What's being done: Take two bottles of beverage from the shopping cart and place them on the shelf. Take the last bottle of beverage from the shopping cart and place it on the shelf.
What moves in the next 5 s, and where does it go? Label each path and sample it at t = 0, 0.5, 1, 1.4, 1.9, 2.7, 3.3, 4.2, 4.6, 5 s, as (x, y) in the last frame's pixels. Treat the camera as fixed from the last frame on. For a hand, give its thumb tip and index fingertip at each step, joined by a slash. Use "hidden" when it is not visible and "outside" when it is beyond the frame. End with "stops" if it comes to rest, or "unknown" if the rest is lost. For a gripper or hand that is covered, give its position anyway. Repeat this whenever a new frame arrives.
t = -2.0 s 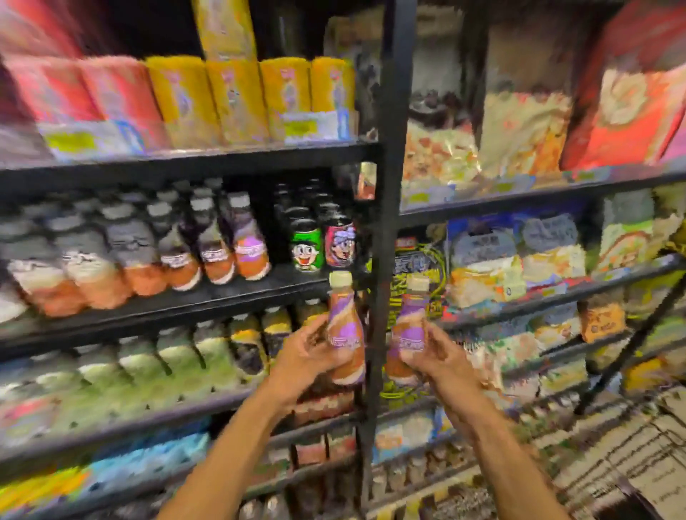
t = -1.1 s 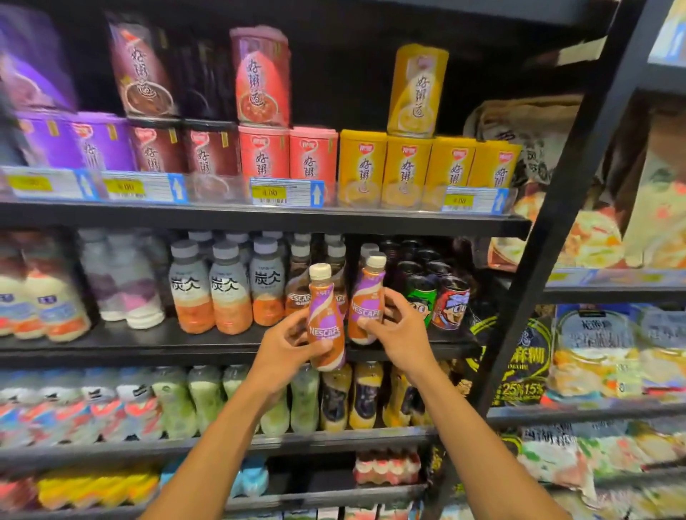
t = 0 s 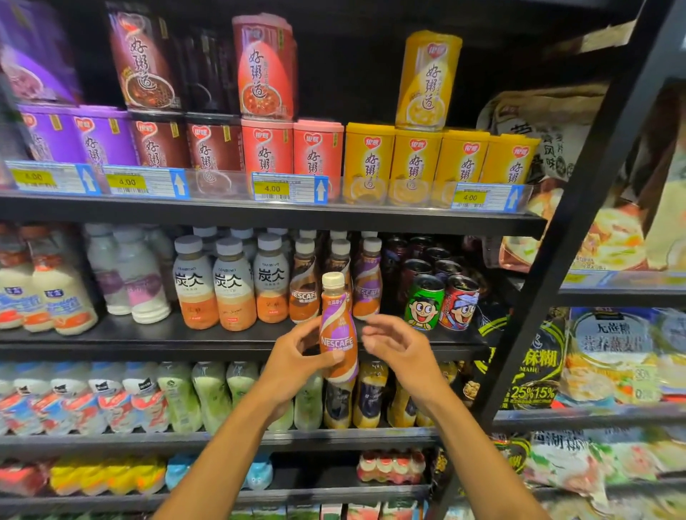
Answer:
purple-label Nescafe bottle: (338, 328) (368, 322) (374, 289) (372, 295) (372, 293) (370, 280) stops
left hand: (344, 356)/(337, 319) (335, 329)/(340, 307) (326, 369)/(321, 341) (323, 380)/(320, 341) (324, 391)/(321, 338) (323, 391)/(319, 339) (472, 485)/(488, 440) outside outside outside
right hand: (365, 342)/(368, 320) (368, 359)/(377, 322) (374, 322)/(383, 291) (373, 328)/(379, 295) (369, 339)/(371, 294) (369, 321)/(372, 289) (560, 509)/(594, 472) outside outside outside

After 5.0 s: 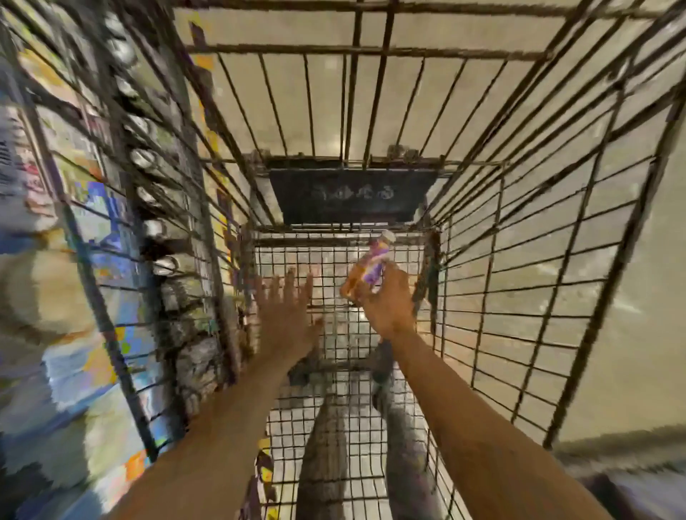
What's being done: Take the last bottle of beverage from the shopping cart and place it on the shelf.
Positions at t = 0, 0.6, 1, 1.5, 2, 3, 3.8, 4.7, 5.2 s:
purple-label Nescafe bottle: (368, 268) (361, 270) (386, 280) hidden hidden hidden hidden hidden hidden
left hand: (329, 311)/(306, 272) (329, 327)/(311, 283) (328, 332)/(303, 279) outside unknown
right hand: (369, 289)/(379, 276) (348, 268)/(367, 264) (375, 308)/(394, 265) unknown

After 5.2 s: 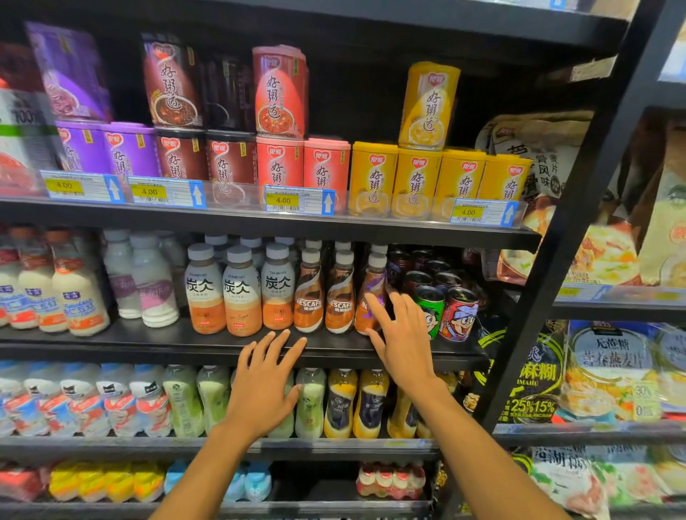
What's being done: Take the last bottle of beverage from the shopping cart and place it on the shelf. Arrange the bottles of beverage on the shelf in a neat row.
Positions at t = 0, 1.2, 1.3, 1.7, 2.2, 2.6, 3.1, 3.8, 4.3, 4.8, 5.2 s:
left hand: (299, 391)/(300, 340) (285, 390)/(289, 346) (285, 390)/(289, 347) (285, 390)/(289, 346) (284, 389)/(289, 346) (284, 391)/(290, 346) (236, 389)/(242, 346) stops
right hand: (371, 331)/(376, 294) (381, 277)/(375, 256) (380, 278)/(373, 256) (356, 258)/(363, 262) (348, 270)/(354, 270) (329, 263)/(344, 257) (308, 266)/(305, 246) (291, 261)/(288, 243) (269, 261)/(273, 241) stops

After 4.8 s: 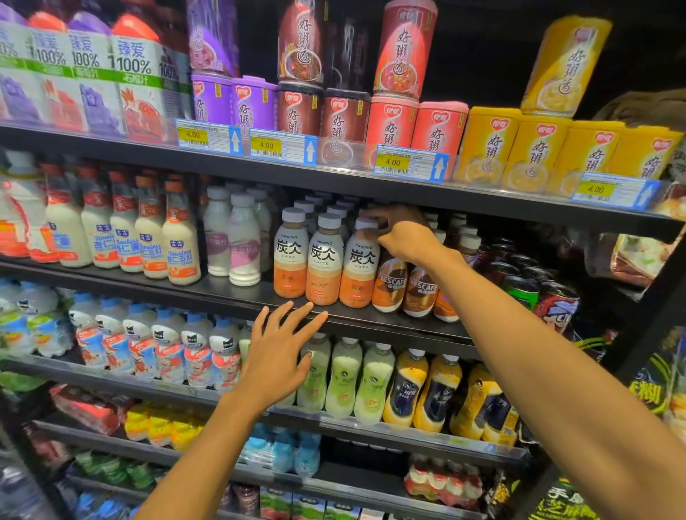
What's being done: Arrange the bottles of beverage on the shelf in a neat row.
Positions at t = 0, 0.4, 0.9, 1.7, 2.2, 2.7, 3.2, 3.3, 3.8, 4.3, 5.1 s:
left hand: (309, 355)/(322, 311) (310, 355)/(321, 311) (309, 355)/(321, 311) (289, 350)/(302, 307) (280, 346)/(292, 305) (280, 346)/(292, 305) (280, 348)/(293, 307) (280, 347)/(293, 307) (317, 357)/(329, 316) (328, 357)/(341, 320) (342, 357)/(354, 323)
right hand: (357, 234)/(360, 216) (357, 234)/(363, 217) (341, 227)/(345, 203) (318, 233)/(321, 214) (294, 238)/(295, 199) (316, 269)/(311, 211) (335, 230)/(328, 210) (335, 230)/(329, 211) (385, 240)/(383, 216) (406, 239)/(393, 221) (445, 250)/(434, 250)

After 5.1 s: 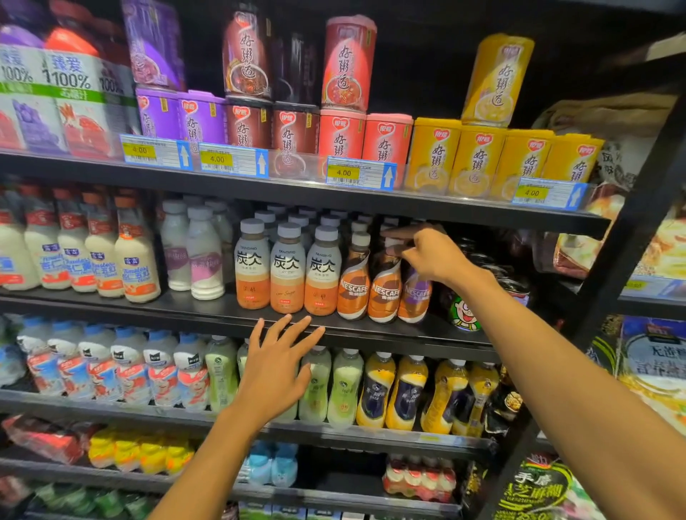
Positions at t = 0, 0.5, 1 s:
right hand: (403, 254)/(394, 254) (437, 255)/(446, 269) (431, 252)/(425, 239)

